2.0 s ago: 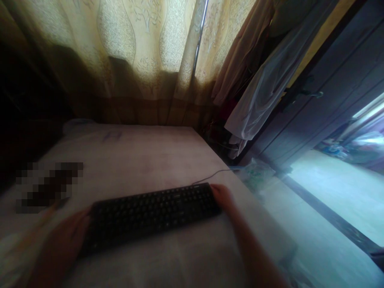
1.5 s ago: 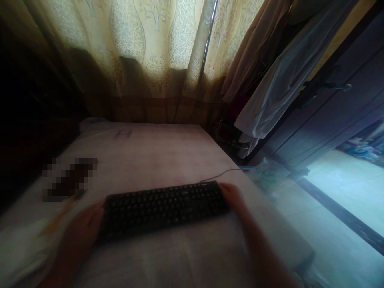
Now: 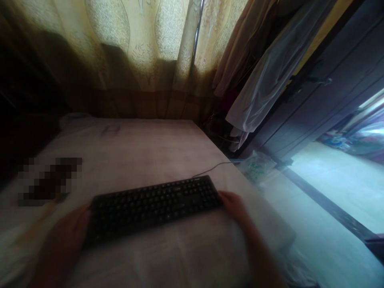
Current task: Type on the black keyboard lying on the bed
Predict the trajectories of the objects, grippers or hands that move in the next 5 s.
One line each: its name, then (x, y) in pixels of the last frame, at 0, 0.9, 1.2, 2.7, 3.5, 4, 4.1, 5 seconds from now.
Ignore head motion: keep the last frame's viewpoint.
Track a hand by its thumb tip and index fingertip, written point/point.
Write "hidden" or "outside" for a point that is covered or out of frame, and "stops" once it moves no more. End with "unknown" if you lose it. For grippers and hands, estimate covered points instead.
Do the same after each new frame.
black keyboard: (154, 208) (162, 209) (170, 205) stops
small cotton swab: hidden hidden hidden (147, 192) (129, 197) (114, 201) (112, 201) (118, 200)
left hand: (89, 212)/(94, 207) (94, 218)/(103, 213) (94, 208)/(101, 212) (99, 178)/(98, 190) stops
right hand: (220, 195)/(215, 193) (199, 194)/(195, 192) (183, 185)/(178, 186) (151, 190)/(148, 192) (134, 195)/(130, 198) (118, 200)/(115, 203) (116, 199)/(113, 203) (120, 198)/(118, 202)

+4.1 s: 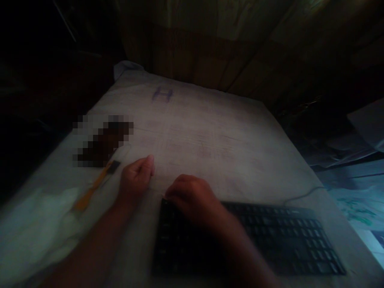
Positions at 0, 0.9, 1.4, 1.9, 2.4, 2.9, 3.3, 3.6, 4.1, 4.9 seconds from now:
small cotton swab: (164, 197) (171, 199) hidden hidden hidden (170, 200) (170, 202) (170, 203) (169, 206) (171, 202)
right hand: (169, 197)/(165, 199) (174, 198)/(171, 201) (167, 202)/(163, 208) (170, 207)/(167, 212) (181, 203)/(172, 207) (175, 201)/(173, 205) (176, 206)/(172, 211) (167, 202)/(162, 206) (174, 205)/(169, 209) (177, 202)/(172, 205)

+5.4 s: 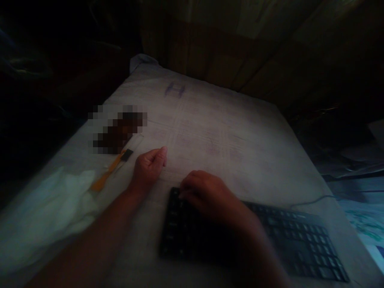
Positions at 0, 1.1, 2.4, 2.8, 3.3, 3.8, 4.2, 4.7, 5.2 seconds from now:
small cotton swab: (181, 196) (191, 196) (199, 197) (184, 191) (197, 202) (194, 192) (195, 194) (198, 200) (198, 200)
left hand: (165, 150)/(162, 166) (164, 150)/(162, 166) (183, 166)/(179, 184) (183, 166)/(179, 183) (182, 166)/(179, 182) (182, 164)/(178, 183) (182, 165)/(178, 182) (185, 196)/(187, 188) (183, 192)/(183, 193)
right hand: (188, 195)/(182, 195) (197, 198)/(192, 201) (205, 198)/(202, 205) (192, 196)/(186, 204) (207, 204)/(197, 207) (202, 194)/(193, 197) (201, 201)/(192, 204) (208, 206)/(199, 207) (209, 206)/(198, 207)

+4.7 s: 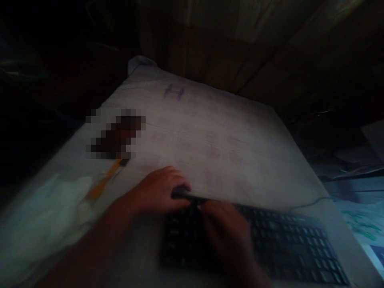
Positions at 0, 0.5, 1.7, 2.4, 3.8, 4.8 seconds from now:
small cotton swab: (200, 206) (200, 207) (203, 205) (202, 201) (199, 200) (212, 212)
left hand: (186, 202)/(187, 193) (183, 198)/(184, 198) (170, 160)/(161, 174) (182, 181)/(171, 183) (179, 173)/(171, 181) (210, 205)/(201, 216)
right hand: (210, 212)/(200, 213) (210, 213)/(200, 213) (212, 210)/(203, 208) (211, 205)/(203, 203) (206, 204)/(198, 204) (221, 220)/(212, 214)

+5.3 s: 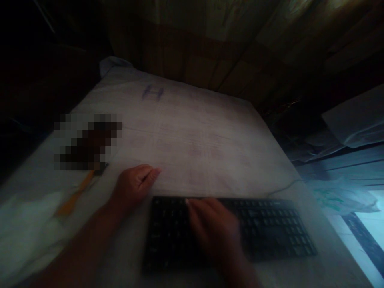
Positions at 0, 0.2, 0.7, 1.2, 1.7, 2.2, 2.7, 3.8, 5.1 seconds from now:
small cotton swab: (187, 202) (186, 202) (184, 201) (185, 202) (177, 201) (177, 203) (177, 202) (190, 205) (196, 205)
right hand: (195, 206)/(187, 205) (193, 205)/(186, 208) (192, 203)/(186, 203) (192, 204)/(185, 205) (184, 205)/(178, 206) (182, 203)/(178, 208) (182, 204)/(177, 205) (195, 212)/(187, 212) (202, 212)/(195, 206)

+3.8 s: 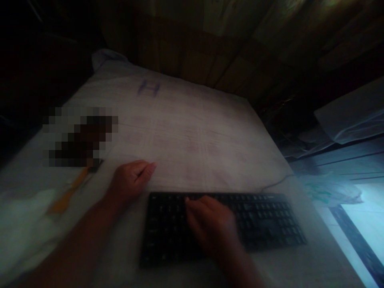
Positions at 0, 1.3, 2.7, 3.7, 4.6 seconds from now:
small cotton swab: (187, 200) (193, 200) (204, 197) (217, 196) (220, 195)
right hand: (192, 206)/(184, 207) (199, 207)/(192, 201) (211, 204)/(203, 197) (224, 203)/(216, 196) (228, 201)/(220, 194)

